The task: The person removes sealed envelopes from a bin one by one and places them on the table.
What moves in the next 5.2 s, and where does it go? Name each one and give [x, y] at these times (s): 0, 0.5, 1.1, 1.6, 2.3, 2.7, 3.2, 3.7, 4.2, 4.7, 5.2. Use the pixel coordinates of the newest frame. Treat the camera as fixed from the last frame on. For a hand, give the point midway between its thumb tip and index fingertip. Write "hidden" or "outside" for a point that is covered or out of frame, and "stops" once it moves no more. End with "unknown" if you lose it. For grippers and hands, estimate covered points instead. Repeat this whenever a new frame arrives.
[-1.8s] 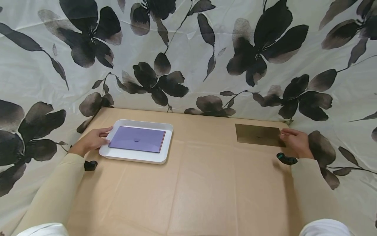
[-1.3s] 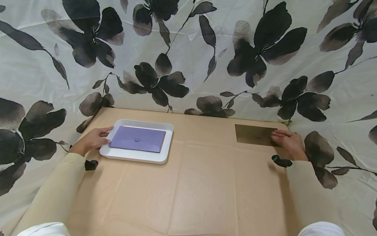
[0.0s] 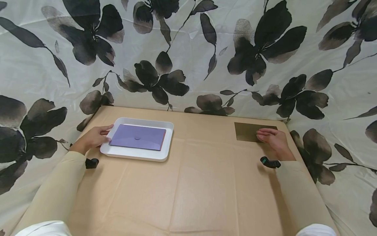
right hand: [259, 132] [254, 132] [249, 132] [242, 132] [230, 133] [224, 134] [216, 135] [207, 136] [197, 136] [187, 134] [176, 133]

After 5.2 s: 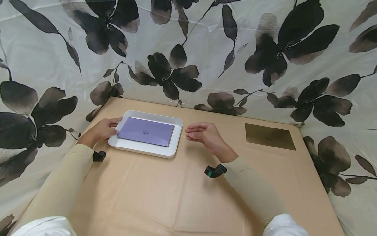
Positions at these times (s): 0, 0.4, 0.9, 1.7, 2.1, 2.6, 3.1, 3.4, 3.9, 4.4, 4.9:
right hand: [187, 131] [176, 131] [166, 128] [166, 123] [165, 126] [161, 128] [161, 131] [164, 131] [168, 130] [169, 131] [166, 137]

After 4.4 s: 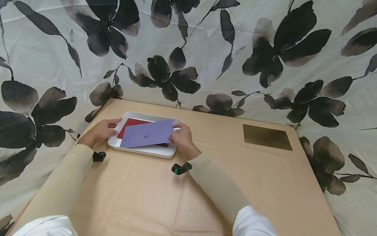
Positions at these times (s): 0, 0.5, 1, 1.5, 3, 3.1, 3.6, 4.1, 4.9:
purple envelope: [148, 134] [144, 133] [150, 127] [161, 122] [192, 120] [195, 120] [205, 122] [211, 122] [216, 124]
right hand: [169, 132] [166, 137] [172, 131] [183, 125] [215, 122] [217, 123] [226, 125] [232, 126] [237, 128]

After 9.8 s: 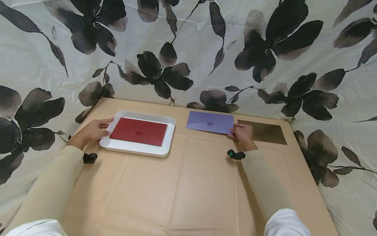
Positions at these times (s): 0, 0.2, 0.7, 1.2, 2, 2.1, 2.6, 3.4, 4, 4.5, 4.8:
right hand: [231, 126] [231, 127] [232, 127] [232, 127] [234, 128] [236, 127] [234, 126] [224, 128] [215, 129] [209, 129] [205, 130]

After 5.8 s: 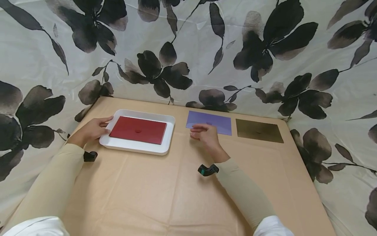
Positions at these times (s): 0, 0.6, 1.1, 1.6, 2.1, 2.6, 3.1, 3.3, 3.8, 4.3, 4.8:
right hand: [191, 130] [184, 131] [179, 130] [172, 129] [166, 126] [162, 124] [163, 120] [164, 120] [159, 124] [156, 124] [152, 122]

